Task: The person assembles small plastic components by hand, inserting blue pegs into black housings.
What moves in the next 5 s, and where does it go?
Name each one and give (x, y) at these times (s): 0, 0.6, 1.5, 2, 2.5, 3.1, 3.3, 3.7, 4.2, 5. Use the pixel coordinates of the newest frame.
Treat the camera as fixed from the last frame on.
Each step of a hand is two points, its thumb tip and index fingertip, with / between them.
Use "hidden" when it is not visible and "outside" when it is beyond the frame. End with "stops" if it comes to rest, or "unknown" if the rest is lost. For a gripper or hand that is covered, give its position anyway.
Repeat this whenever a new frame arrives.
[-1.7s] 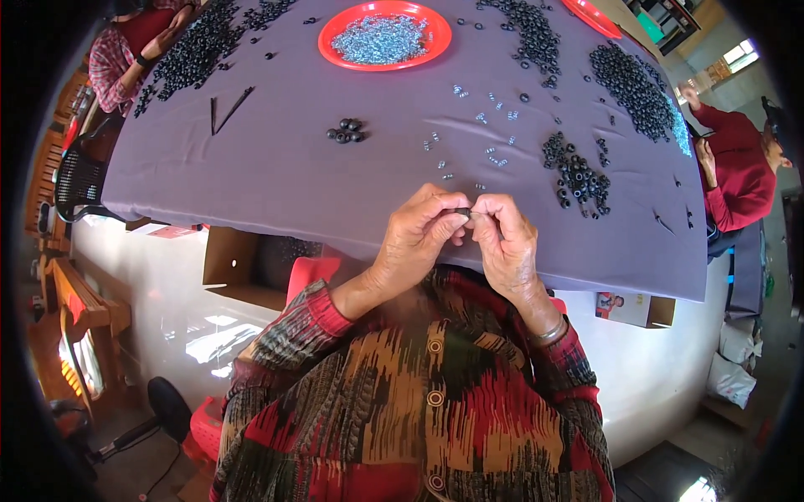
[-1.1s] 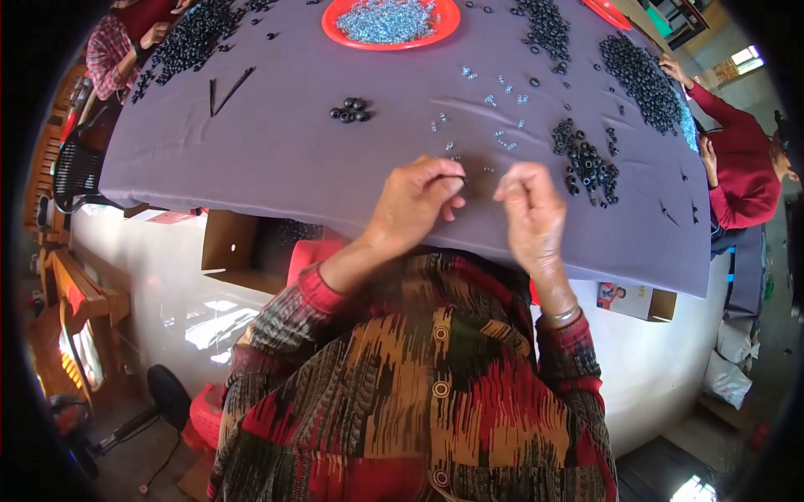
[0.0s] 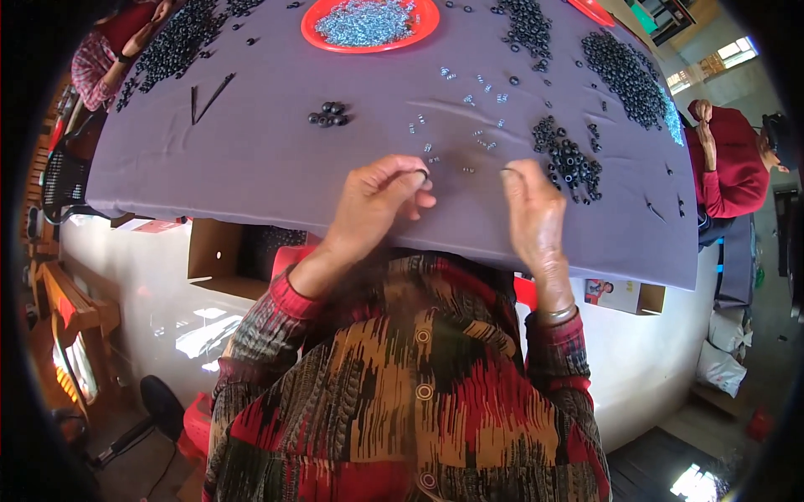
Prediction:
black plastic housing: (423, 174) (429, 176) (440, 188) (429, 189) (436, 189) (449, 193) (452, 195) (455, 198) (457, 206) (461, 200)
small blue spring peg: (469, 169) (467, 171) (444, 190) hidden hidden hidden hidden hidden hidden hidden
small black plastic plunger: hidden hidden hidden (510, 170) (510, 170) (501, 174) (468, 193) (458, 197) (459, 205) (466, 199)
left hand: (419, 178)/(430, 174) (421, 175)/(436, 170) (430, 184)/(442, 178) (423, 186)/(433, 180) (425, 185)/(437, 181) (438, 190)/(451, 186) (442, 192)/(457, 185) (445, 197)/(457, 187) (448, 201)/(460, 194) (452, 203)/(462, 193)
right hand: (503, 175)/(508, 173) (480, 171)/(483, 164) (457, 190)/(457, 184) (443, 189)/(447, 190) (521, 165)/(517, 152) (508, 176)/(507, 172) (477, 196)/(475, 184) (468, 195)/(466, 185) (475, 200)/(465, 193) (488, 190)/(477, 188)

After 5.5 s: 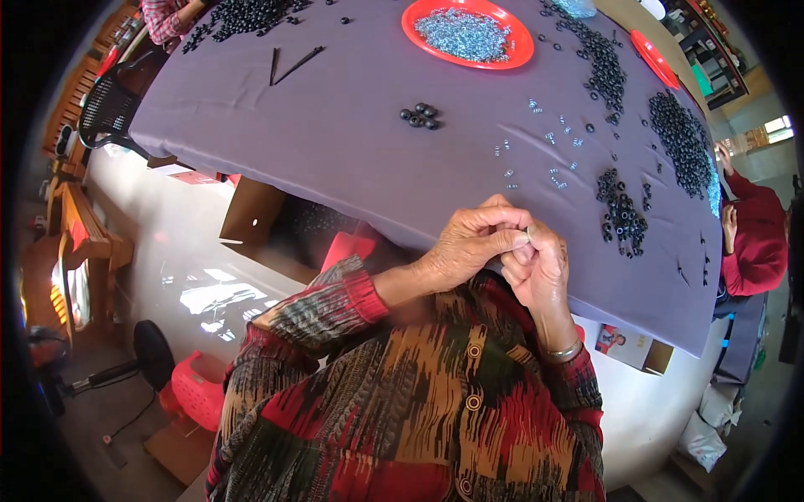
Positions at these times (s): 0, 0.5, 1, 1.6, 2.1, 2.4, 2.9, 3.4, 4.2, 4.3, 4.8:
black plastic housing: (526, 232) (440, 136) hidden hidden hidden hidden hidden hidden hidden hidden hidden
black plastic housing: hidden hidden (609, 236) (533, 241) (492, 209) (493, 196) (505, 209) (501, 216) (496, 212) (499, 211) (518, 210)
small blue spring peg: (511, 186) (511, 186) (511, 186) (511, 186) (511, 186) (509, 187) (512, 214) hidden hidden hidden hidden
left hand: (519, 235)/(533, 222) (436, 142)/(435, 131) (427, 136)/(428, 121) (524, 232)/(533, 222) (484, 206)/(495, 201) (487, 195)/(496, 189) (498, 204)/(509, 201) (492, 215)/(504, 210) (491, 207)/(497, 208) (492, 206)/(499, 208) (510, 206)/(519, 207)
right hand: (536, 218)/(518, 236) (616, 212)/(603, 219) (614, 241)/(619, 237) (530, 249)/(539, 232) (524, 196)/(526, 185) (517, 187)/(521, 182) (521, 211)/(522, 207) (511, 222)/(519, 219) (618, 221)/(618, 216) (616, 219)/(616, 214) (607, 209)/(609, 209)

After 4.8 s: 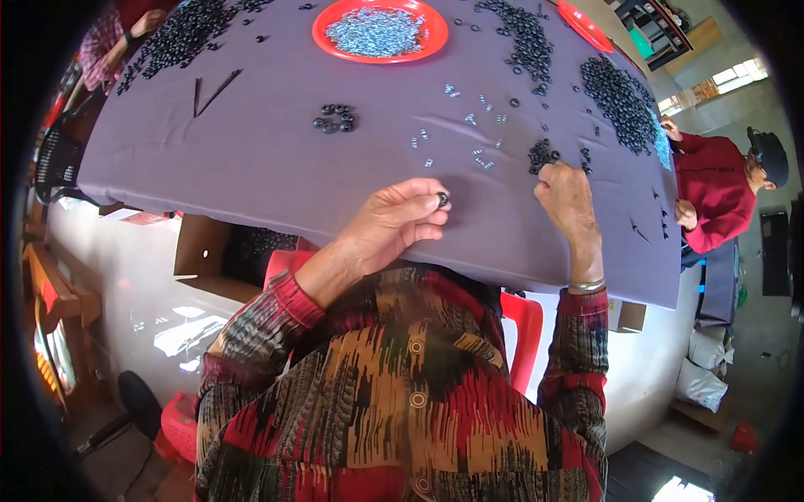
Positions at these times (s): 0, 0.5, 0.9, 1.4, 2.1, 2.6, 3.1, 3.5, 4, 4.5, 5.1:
black plastic housing: (442, 198) (444, 203) (445, 207) (444, 208) (449, 213) (445, 223) (324, 107) hidden hidden hidden hidden
black plastic housing: hidden hidden hidden hidden hidden hidden hidden (562, 204) (493, 213) (446, 230) (406, 178)
small black plastic plunger: hidden (464, 195) (451, 204) (450, 207) (455, 211) hidden hidden hidden hidden hidden hidden
left hand: (433, 195)/(443, 195) (434, 202)/(445, 197) (435, 204)/(447, 197) (436, 207)/(447, 198) (440, 216)/(451, 204) (442, 228)/(452, 217) (322, 115)/(321, 103) (353, 134)/(349, 116) (437, 193)/(444, 223) (432, 214)/(456, 226) (396, 178)/(408, 171)
right hand: (545, 181)/(547, 181) (467, 197)/(464, 185) (452, 207)/(455, 195) (456, 211)/(458, 199) (483, 201)/(454, 216) (449, 217)/(435, 226) (477, 216)/(480, 234) (562, 209)/(565, 202) (493, 219)/(498, 205) (450, 235)/(452, 217) (436, 166)/(435, 153)

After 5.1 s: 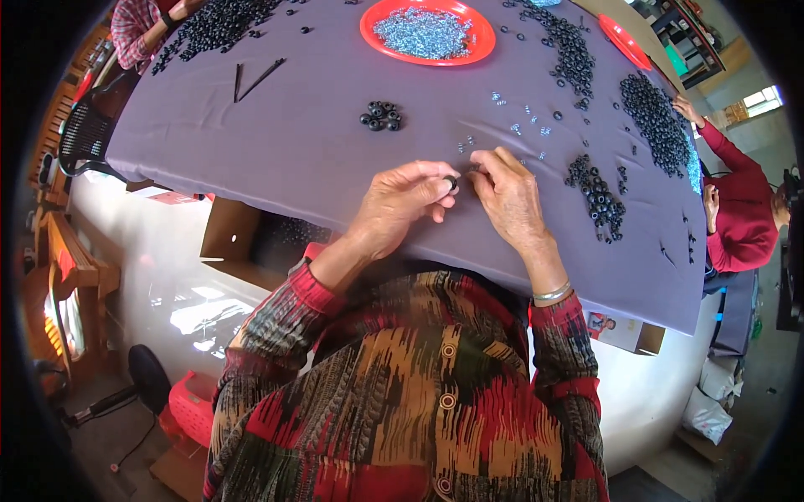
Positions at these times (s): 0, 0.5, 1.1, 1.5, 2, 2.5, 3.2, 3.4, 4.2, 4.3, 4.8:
black plastic housing: (451, 183) (471, 198) (468, 202) (467, 206) (488, 200) (498, 205) (500, 209) (502, 211) (458, 155) (412, 113) hidden
small blue spring peg: (474, 169) (477, 197) hidden hidden hidden hidden hidden hidden hidden hidden hidden
small black plastic plunger: hidden hidden hidden hidden (565, 186) (507, 207) (506, 208) (509, 210) hidden hidden hidden
left hand: (442, 182)/(453, 176) (461, 197)/(473, 189) (446, 193)/(456, 187) (459, 205)/(468, 198) (481, 198)/(490, 194) (490, 204)/(501, 196) (492, 209)/(503, 202) (493, 214)/(503, 203) (446, 164)/(453, 154) (410, 120)/(412, 109) (391, 95)/(396, 89)
right hand: (479, 173)/(480, 161) (483, 197)/(482, 188) (468, 222)/(467, 189) (581, 189)/(580, 178) (568, 188)/(570, 182) (510, 208)/(515, 198) (532, 212)/(526, 199) (532, 202)/(503, 219) (486, 219)/(467, 229) (481, 230)/(474, 240) (603, 198)/(604, 193)

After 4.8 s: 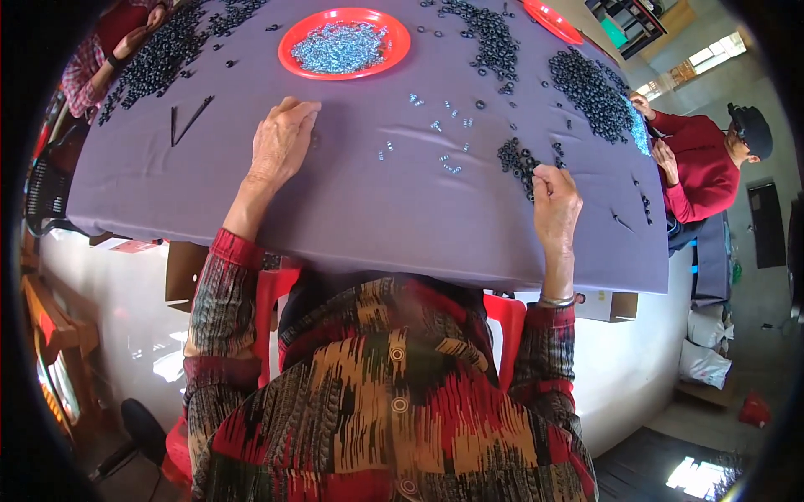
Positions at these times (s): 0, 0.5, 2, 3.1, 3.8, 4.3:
black plastic housing: hidden (505, 174) (419, 217) (423, 218) (433, 224) (422, 233)
left hand: (310, 115)/(315, 109) (370, 160)/(377, 145) (409, 214)/(420, 214) (412, 216)/(421, 214) (407, 211)/(427, 220) (408, 226)/(426, 225)
right hand: (539, 177)/(540, 172) (506, 182)/(508, 169) (435, 222)/(436, 214) (438, 222)/(437, 202) (434, 232)/(436, 214) (424, 237)/(421, 221)

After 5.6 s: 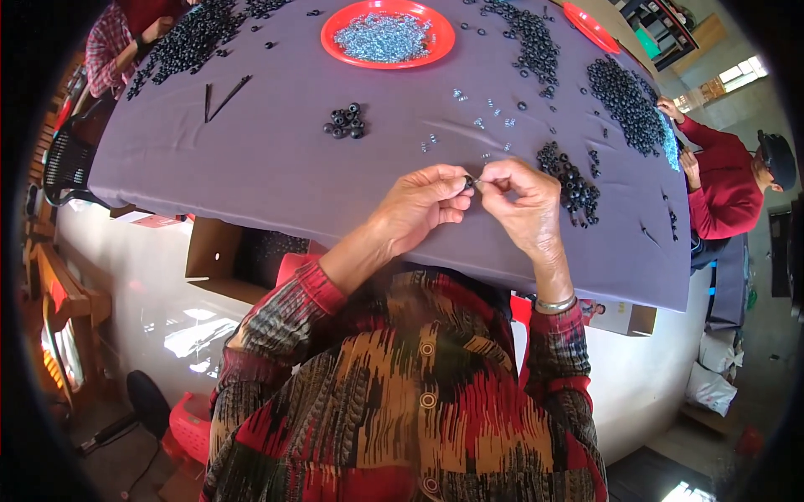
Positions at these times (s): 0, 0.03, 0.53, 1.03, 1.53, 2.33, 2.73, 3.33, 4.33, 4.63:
black plastic housing: (469, 182) (468, 183) (455, 201) (451, 196) (457, 200) (467, 208) (470, 218) (469, 216) (470, 205) (471, 213)
small black plastic plunger: hidden hidden hidden hidden (539, 174) (472, 207) (475, 216) hidden hidden hidden
left hand: (460, 180)/(468, 178) (460, 180)/(467, 178) (444, 199)/(456, 193) (443, 193)/(456, 190) (450, 196)/(460, 195) (458, 206)/(468, 201) (462, 214)/(470, 205) (457, 212)/(469, 204) (461, 205)/(473, 202) (462, 209)/(474, 209)
right hand: (487, 182)/(489, 177) (487, 183)/(488, 178) (458, 198)/(468, 196) (553, 179)/(552, 178) (541, 175)/(545, 177) (484, 205)/(480, 198) (491, 215)/(482, 209) (488, 215)/(476, 204) (481, 204)/(476, 228) (482, 203)/(461, 217)

